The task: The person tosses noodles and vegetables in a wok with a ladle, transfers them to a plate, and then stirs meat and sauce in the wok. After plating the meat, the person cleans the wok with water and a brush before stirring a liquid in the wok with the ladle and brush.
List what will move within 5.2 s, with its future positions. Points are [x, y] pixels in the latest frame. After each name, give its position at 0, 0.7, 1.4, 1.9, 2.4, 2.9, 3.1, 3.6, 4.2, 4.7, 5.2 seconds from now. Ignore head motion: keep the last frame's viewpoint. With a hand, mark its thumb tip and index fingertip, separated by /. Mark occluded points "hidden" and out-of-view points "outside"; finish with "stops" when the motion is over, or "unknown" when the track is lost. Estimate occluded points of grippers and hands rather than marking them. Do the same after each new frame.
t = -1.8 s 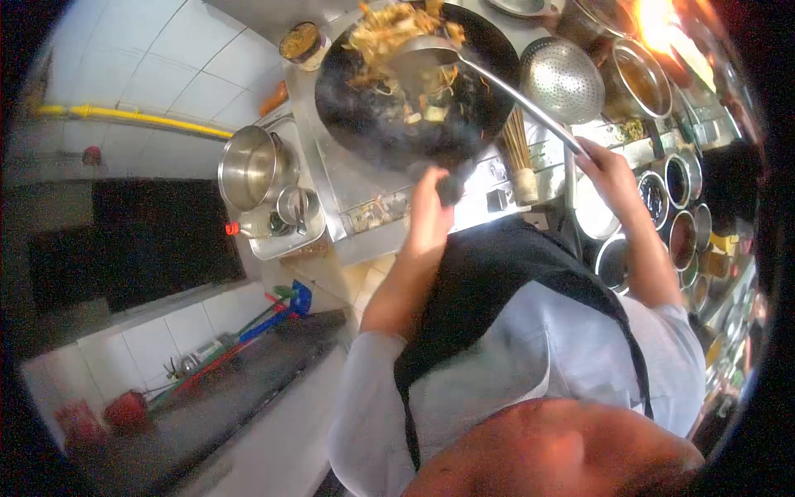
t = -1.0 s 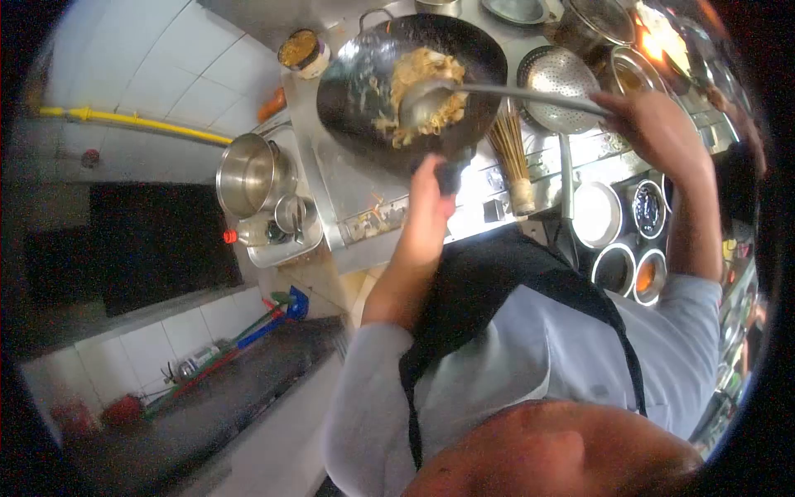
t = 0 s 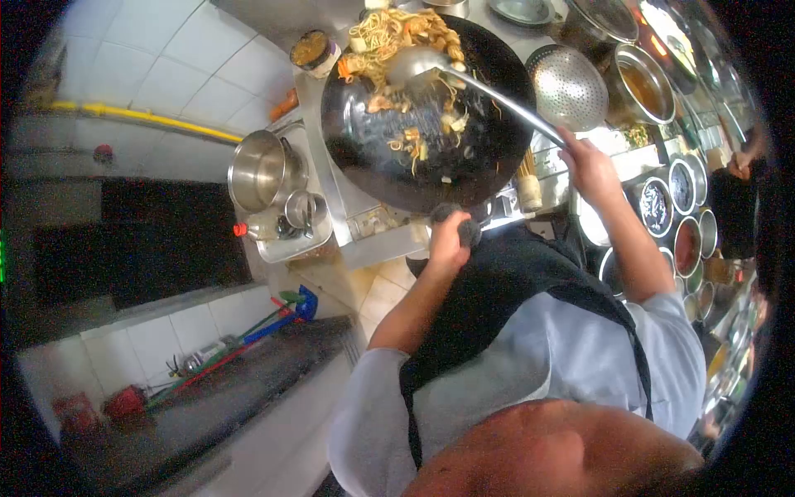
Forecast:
large black wok: [427, 112] [421, 76] [427, 114] [427, 107] [423, 86] [450, 132] [490, 180] [592, 352] [624, 448] [666, 399] [661, 428]
long metal ladle with wooden handle: [497, 97] [459, 66] [497, 93] [495, 104] [519, 82] [494, 207] [513, 305] outside outside outside [579, 495]
dark grey cloth: [461, 226] [448, 151] [459, 223] [460, 220] [453, 180] [433, 250] [417, 294] [419, 361] [527, 441] [557, 384] [553, 417]
stir-fried noodles with vegetables: [395, 47] [420, 79] [395, 51] [407, 56] [416, 75] [444, 138] [505, 199] [580, 423] [575, 487] [550, 467] [550, 467]
left hand: [462, 205]/[461, 200] [440, 127]/[445, 126] [463, 202]/[460, 200] [466, 204]/[463, 198] [459, 164]/[457, 165] [440, 238]/[441, 232] [429, 274]/[434, 276] [437, 361]/[442, 356] [539, 449]/[552, 438] [565, 386]/[579, 389] [564, 425]/[582, 411]
right hand: [567, 149]/[563, 125] [518, 79]/[508, 64] [570, 137]/[563, 116] [562, 150]/[560, 129] [551, 146]/[550, 124] [531, 256]/[505, 239] [510, 351]/[498, 324] outside outside outside outside

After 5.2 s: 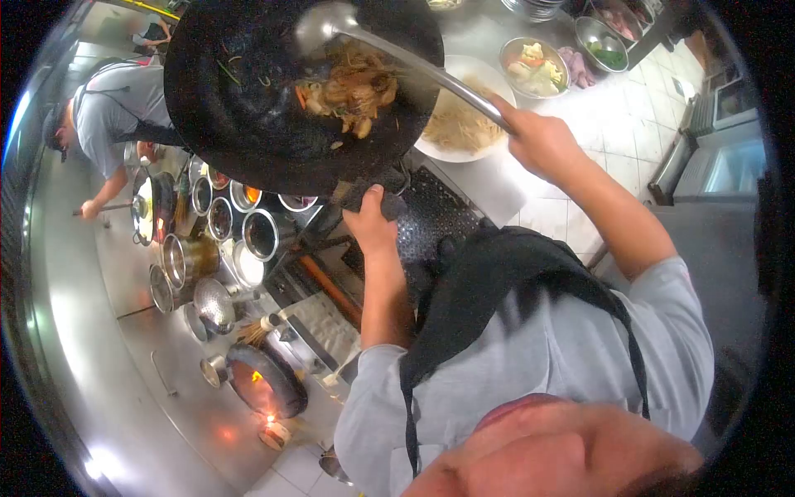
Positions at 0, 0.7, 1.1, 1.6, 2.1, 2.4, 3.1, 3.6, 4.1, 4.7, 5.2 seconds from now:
large black wok: [303, 77] [323, 58] [318, 58] [310, 60] [316, 66] [312, 82] [286, 128] [259, 258] [281, 360] [258, 356] [249, 354]
long metal ladle with wooden handle: [429, 72] [536, 112] [462, 60] [533, 119] [542, 126] [526, 93] [537, 137] [543, 152] [298, 293] hidden hidden
dark grey cloth: [379, 203] [402, 180] [400, 178] [401, 172] [400, 176] [405, 196] [379, 241] [341, 362] [344, 374] [290, 348] [278, 345]
left hand: [378, 186]/[362, 173] [396, 161]/[377, 149] [397, 163]/[386, 158] [397, 157]/[379, 145] [393, 158]/[376, 152] [400, 183]/[383, 174] [372, 227]/[352, 221] [337, 350]/[329, 341] [329, 372]/[331, 369] [278, 351]/[281, 345] [267, 349]/[273, 343]
right hand: [518, 136]/[495, 95] [609, 174]/[590, 135] [547, 141]/[529, 98] [605, 163]/[582, 129] [622, 170]/[601, 139] [608, 138]/[585, 107] [598, 203]/[582, 172] [586, 230]/[585, 203] [353, 279]/[341, 273] [222, 332]/[222, 330] [213, 281]/[215, 279]

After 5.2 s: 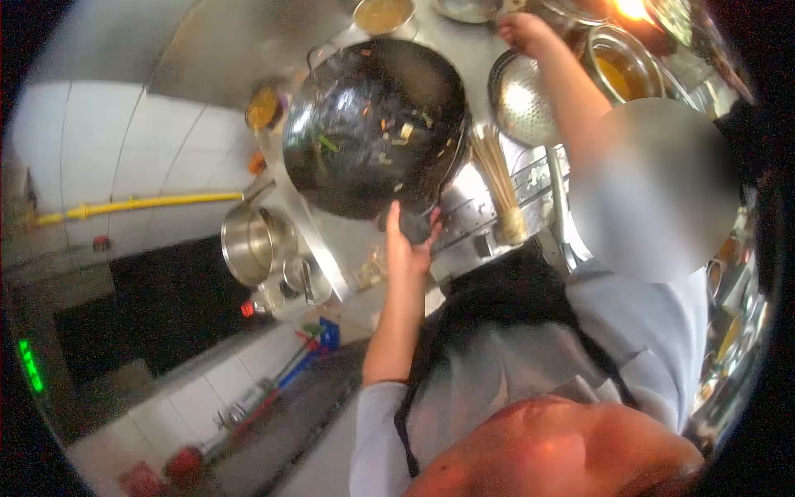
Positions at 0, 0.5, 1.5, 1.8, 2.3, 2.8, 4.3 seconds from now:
large black wok: [375, 128] [365, 138] [375, 127] [372, 130] [367, 133] [338, 177] [353, 147]
long metal ladle with wooden handle: hidden [546, 101] [530, 34] [526, 20] [504, 62] [268, 213] [250, 255]
dark grey cloth: [411, 225] [409, 220] [409, 287] [404, 239] [402, 240] [371, 368] [412, 224]
bamboo wok brush: [498, 186] [498, 186] [498, 186] [498, 186] [498, 186] hidden [332, 113]
left hand: [401, 201]/[409, 197] [394, 200]/[401, 197] [399, 280]/[399, 273] [392, 224]/[396, 214] [391, 226]/[394, 217] [378, 366]/[365, 358] [396, 216]/[398, 208]
right hand: [499, 24]/[502, 29] [587, 129]/[585, 142] [495, 14]/[488, 13] [551, 22]/[554, 31] [585, 114]/[557, 80] [301, 256]/[271, 239] [360, 122]/[356, 110]

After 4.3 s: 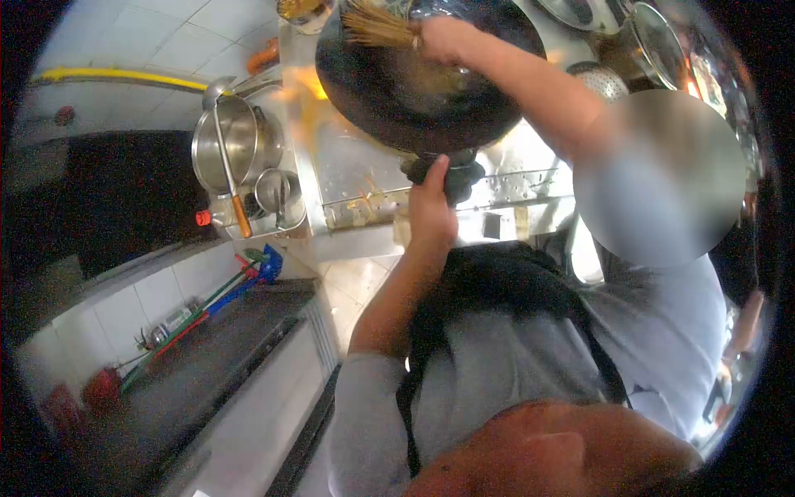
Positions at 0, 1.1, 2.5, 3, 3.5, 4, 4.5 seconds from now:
large black wok: [429, 65] [432, 62] [436, 56] [432, 83] [443, 134] [492, 114] [415, 114]
dark grey cloth: [450, 175] [456, 178] [458, 173] [437, 197] [418, 273] [488, 268] [371, 255]
bamboo wok brush: [391, 29] [414, 104] [412, 55] [534, 200] [574, 119] [520, 59] [519, 36]
left hand: [439, 160]/[438, 153] [454, 160]/[457, 161] [461, 152]/[455, 144] [431, 172]/[436, 171] [417, 253]/[420, 241] [514, 249]/[484, 213] [371, 231]/[356, 207]
right hand: [427, 49]/[425, 35] [477, 118]/[458, 99] [445, 74]/[443, 64] [530, 246]/[542, 221] [587, 209]/[606, 166] [558, 115]/[557, 78] [561, 87]/[566, 45]

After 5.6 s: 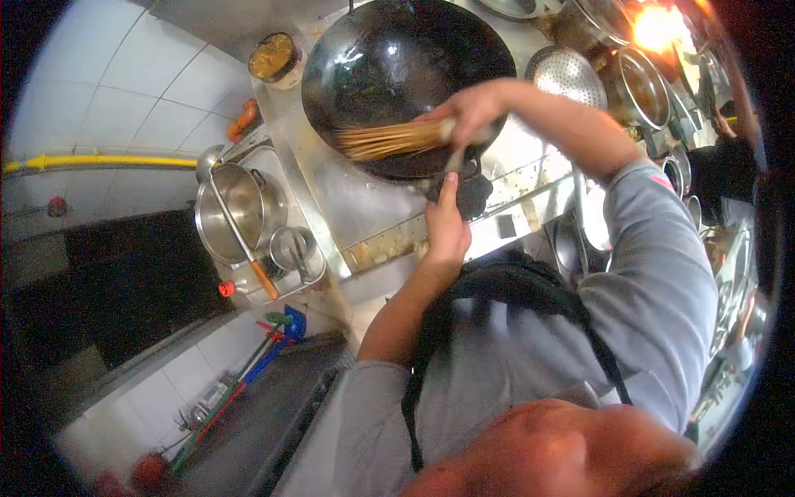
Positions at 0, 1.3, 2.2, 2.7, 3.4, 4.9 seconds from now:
large black wok: [409, 84] [462, 100] stops
dark grey cloth: [465, 193] [525, 237] hidden hidden hidden [442, 285]
bamboo wok brush: [395, 138] [553, 181] stops
steel bowl of cauliflower and peppers: hidden [592, 462] [615, 416] [651, 323] [680, 302] [647, 287]
left hand: [462, 180]/[453, 174] [584, 332]/[593, 318] [625, 403]/[622, 399] [641, 317]/[642, 309] [672, 293]/[670, 288] [626, 280]/[623, 274]
right hand: [464, 146]/[415, 122] [608, 431]/[611, 431] [609, 429]/[609, 429] [671, 297]/[673, 294] [668, 283]/[666, 282] [691, 287]/[693, 277]

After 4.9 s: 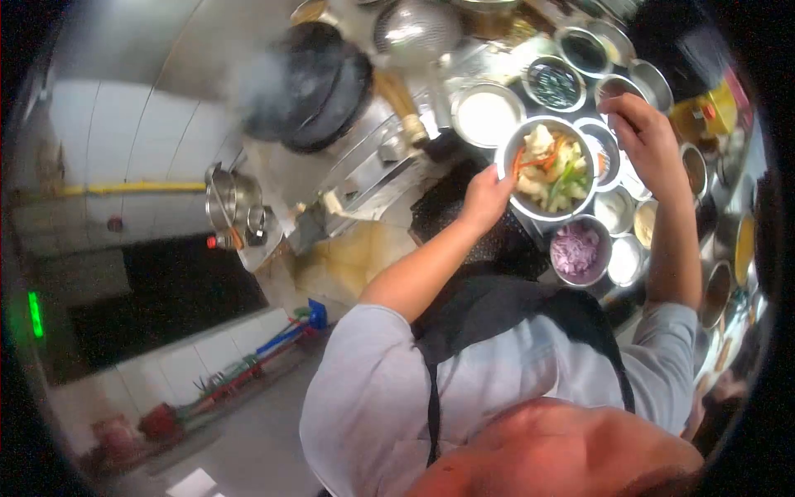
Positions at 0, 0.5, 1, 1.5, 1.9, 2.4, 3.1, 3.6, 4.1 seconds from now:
long metal ladle with wooden handle: [224, 209] [224, 209] [217, 205] [227, 144] [540, 192] [517, 345] hidden [86, 232] [161, 156]
steel bowl of cauliflower and peppers: [548, 168] [319, 283] [305, 333] [272, 242] [244, 194] [238, 176] [368, 55] [195, 105] [171, 156]
left hand: [512, 172]/[515, 167] [317, 305]/[319, 307] [311, 348]/[315, 347] [265, 266]/[266, 262] [229, 219]/[236, 210] [226, 199]/[234, 180] [368, 79]/[375, 73] [232, 102]/[246, 101] [175, 165]/[179, 165]
right hand: [615, 118]/[604, 97] [292, 225]/[295, 214] [233, 220]/[238, 222] [285, 206]/[281, 193] [514, 296]/[553, 254] [480, 400]/[501, 358] outside [96, 365]/[127, 324] [174, 169]/[183, 166]

